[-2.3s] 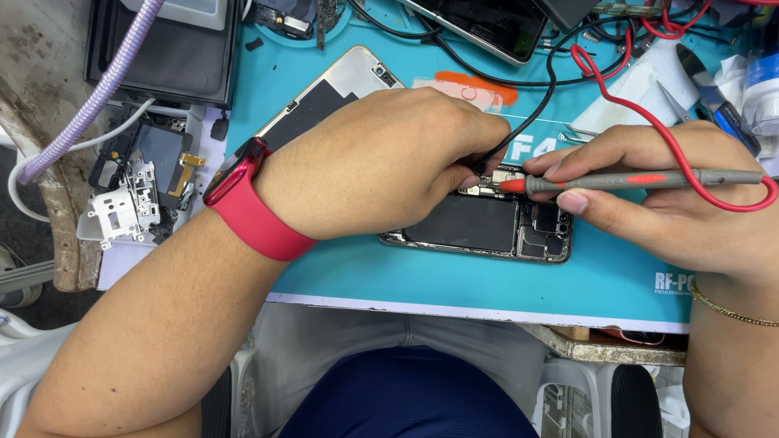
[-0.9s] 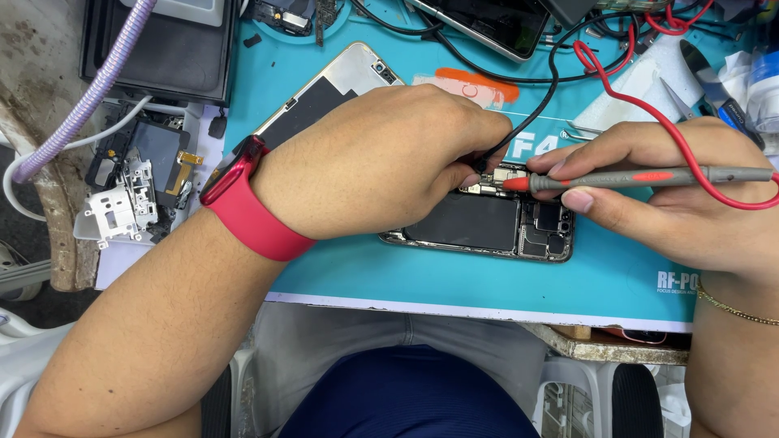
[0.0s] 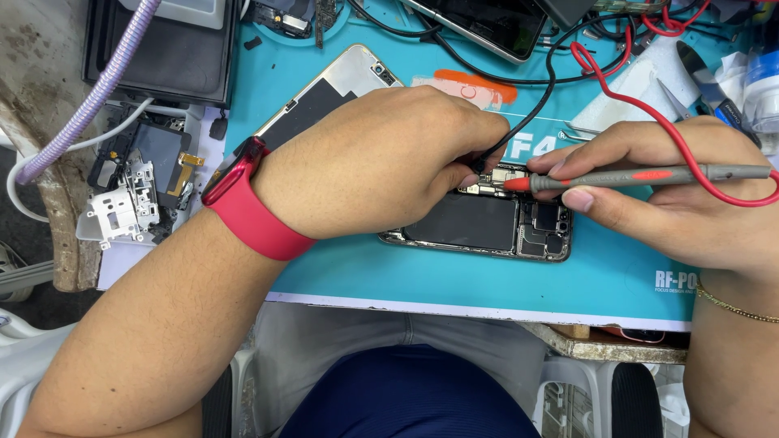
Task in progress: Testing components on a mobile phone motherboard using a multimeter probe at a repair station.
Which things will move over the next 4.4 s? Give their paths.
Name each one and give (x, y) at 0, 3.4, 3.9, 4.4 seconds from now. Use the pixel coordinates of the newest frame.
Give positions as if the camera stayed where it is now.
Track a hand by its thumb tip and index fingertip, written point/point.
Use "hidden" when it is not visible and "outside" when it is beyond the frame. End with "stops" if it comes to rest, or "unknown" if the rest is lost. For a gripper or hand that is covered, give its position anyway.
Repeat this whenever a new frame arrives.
grey and red multimeter probe with red lead: (635, 178) (639, 157) (610, 154) (582, 118)
black multimeter probe with black lead: (482, 159) (552, 176) (527, 174) (497, 128)
right hand: (567, 192)/(559, 177) (557, 187)/(568, 160) (536, 176)/(543, 177) (494, 132)/(506, 140)

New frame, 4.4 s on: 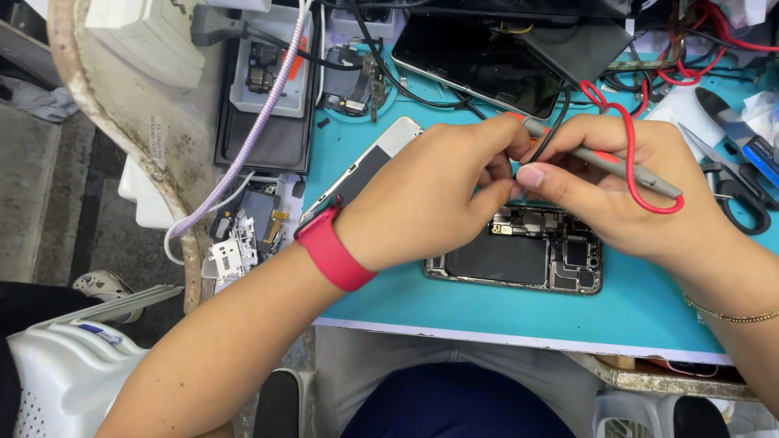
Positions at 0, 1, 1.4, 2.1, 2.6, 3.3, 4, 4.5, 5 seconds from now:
grey and red multimeter probe with red lead: (599, 159) (621, 175) (619, 178) (616, 178) (617, 182) (601, 182) (603, 181) (604, 179) (618, 176)
black multimeter probe with black lead: (523, 172) (498, 175) (499, 179) stops
left hand: (517, 190)/(521, 167) (489, 192)/(489, 192) (486, 193)/(472, 194) (484, 194)/(479, 191) (487, 193)/(483, 191) (486, 193)/(486, 193) (486, 192)/(486, 193) (486, 193)/(488, 191) (487, 194)/(481, 192)
right hand: (522, 174)/(533, 179) (551, 190)/(564, 192) (546, 195)/(555, 198) (542, 197)/(548, 195) (541, 195)/(552, 197) (541, 196)/(548, 192) (541, 194)/(549, 193) (543, 193)/(551, 193) (543, 189)/(557, 194)

